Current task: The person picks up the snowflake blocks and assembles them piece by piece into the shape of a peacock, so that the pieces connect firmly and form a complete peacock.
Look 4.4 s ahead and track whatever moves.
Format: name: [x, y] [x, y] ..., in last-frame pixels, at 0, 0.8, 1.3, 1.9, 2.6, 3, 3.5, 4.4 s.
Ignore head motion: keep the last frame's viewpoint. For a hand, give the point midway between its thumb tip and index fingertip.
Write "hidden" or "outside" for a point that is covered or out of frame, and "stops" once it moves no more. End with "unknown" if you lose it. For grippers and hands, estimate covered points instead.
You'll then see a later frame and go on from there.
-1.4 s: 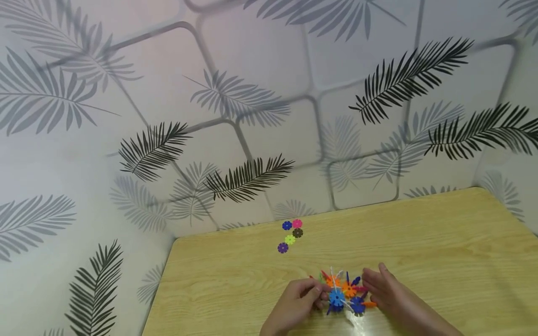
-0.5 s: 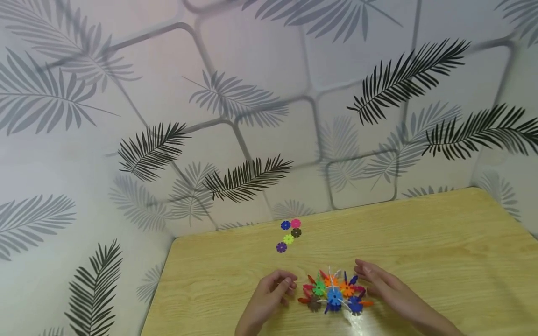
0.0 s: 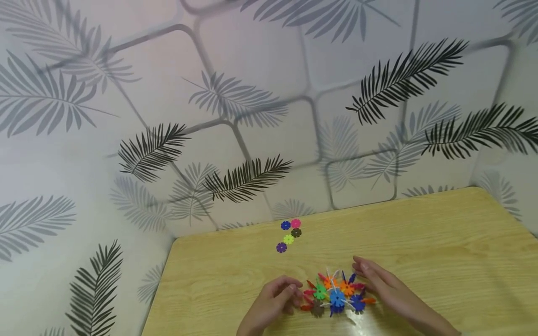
purple snowflake block: [282, 247] [282, 247] [282, 246] [283, 261] [298, 271] [301, 273] [302, 276] [290, 270]
brown snowflake block: [296, 232] [296, 232] [296, 233] [309, 247] [311, 261] [309, 267] [310, 269] [295, 262]
left hand: [298, 275] [282, 241] [282, 239] [285, 254] [297, 260] [298, 261] [303, 264] [290, 257]
right hand: [352, 254] [316, 224] [300, 229] [308, 241] [310, 255] [308, 260] [309, 264] [296, 229]

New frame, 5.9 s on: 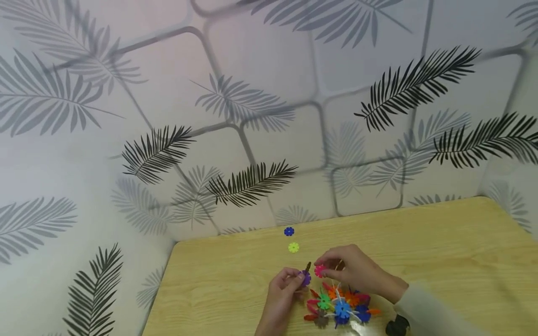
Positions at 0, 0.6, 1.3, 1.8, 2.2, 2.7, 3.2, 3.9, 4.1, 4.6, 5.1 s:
purple snowflake block: [305, 278] [308, 278] [309, 278] [309, 278] [310, 279] [310, 280] [309, 277] [301, 267] [298, 265] stops
pink snowflake block: [319, 270] [321, 277] [320, 277] [319, 277] [318, 276] [319, 279] [318, 274] [311, 266] [308, 263] [302, 262] [307, 265]
yellow snowflake block: [293, 247] [293, 247] [293, 247] [293, 247] [293, 247] [293, 247] [293, 247] [293, 247] [293, 247] [294, 247] [305, 258]
right hand: [315, 261] [317, 269] [319, 273] [318, 272] [317, 272] [317, 274] [316, 268] [312, 253] [308, 245] [296, 245] [304, 254]

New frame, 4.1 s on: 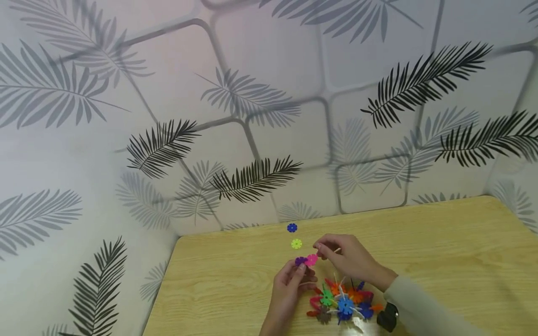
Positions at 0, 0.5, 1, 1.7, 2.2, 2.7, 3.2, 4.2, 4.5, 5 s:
purple snowflake block: [301, 261] [297, 260] [300, 261] [309, 270] [312, 276] [317, 279] [310, 264] [311, 264] [316, 267] [310, 266]
pink snowflake block: [312, 259] [306, 259] [311, 262] [314, 281] [316, 288] [319, 289] [311, 277] [315, 275] [322, 277] [316, 275]
yellow snowflake block: [297, 244] [297, 244] [308, 255] [315, 259] [316, 266] [315, 270] [316, 256] [314, 254] [317, 256] [310, 255]
left hand: [304, 254] [301, 253] [303, 256] [306, 260] [310, 264] [314, 266] [303, 253] [309, 257] [314, 260] [308, 258]
right hand: [312, 242] [299, 242] [307, 250] [317, 252] [315, 255] [313, 258] [316, 248] [315, 247] [316, 250] [326, 257]

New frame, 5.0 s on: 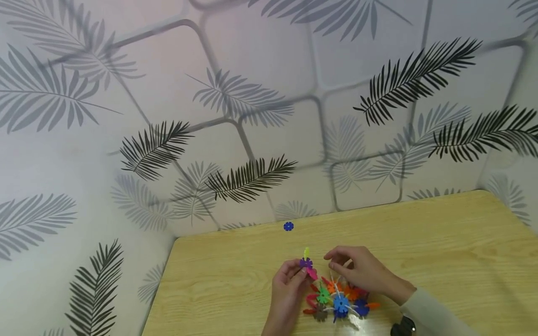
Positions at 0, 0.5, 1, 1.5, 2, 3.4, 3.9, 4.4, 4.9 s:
multicolored snowflake block assembly: [340, 299] [340, 299] [338, 299] [338, 298] [337, 298] [347, 304] [351, 305] [347, 301] [337, 291]
purple snowflake block: [306, 264] [303, 263] [303, 264] [302, 263] [303, 263] [301, 270] [309, 278] [306, 276] [302, 272]
pink snowflake block: [312, 273] [309, 274] [309, 274] [308, 273] [308, 273] [306, 280] [312, 289] [308, 285] [304, 282]
yellow snowflake block: [306, 253] [303, 253] [303, 253] [302, 253] [303, 253] [301, 260] [307, 268] [304, 266] [298, 263]
right hand: [322, 255] [327, 270] [324, 271] [329, 272] [328, 274] [338, 285] [344, 284] [337, 274] [329, 265]

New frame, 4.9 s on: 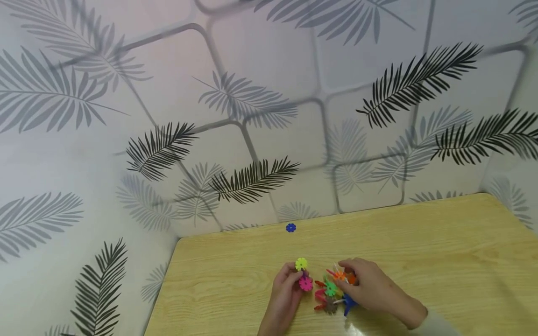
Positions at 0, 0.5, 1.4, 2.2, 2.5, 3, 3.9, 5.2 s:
pink snowflake block: [306, 283] [301, 281] [296, 282] [294, 281] [294, 279] [297, 279] [306, 290] [315, 283]
blue snowflake block: [291, 227] [291, 227] [291, 227] [300, 249] [307, 240] [307, 258] [317, 269] [315, 262]
left hand: [302, 260] [297, 259] [296, 258] [293, 255] [291, 254] [294, 253] [305, 265] [305, 264]
right hand: [331, 266] [324, 241] [292, 223] [300, 241] [307, 234] [310, 252] [317, 262] [331, 251]

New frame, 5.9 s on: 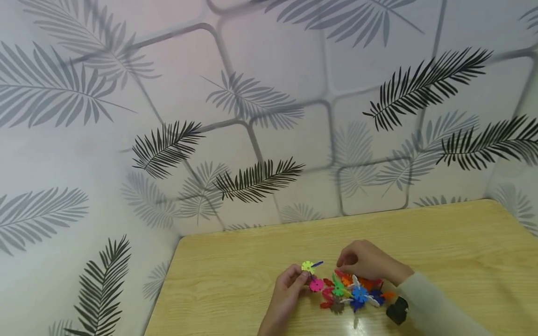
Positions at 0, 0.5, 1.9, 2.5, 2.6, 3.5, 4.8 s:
multicolored snowflake block assembly: [356, 290] [363, 289] [366, 285] stops
purple snowflake block: [312, 276] [312, 277] [333, 290] hidden hidden hidden hidden
pink snowflake block: [316, 285] [317, 286] [337, 298] stops
yellow snowflake block: [308, 267] [308, 269] [332, 281] stops
blue snowflake block: [318, 264] [318, 265] [342, 280] [346, 285] stops
left hand: [307, 265] [308, 266] [327, 277] [330, 280] stops
right hand: [334, 262] [344, 257] [359, 261] [360, 260] [360, 259] [359, 258] [362, 271]

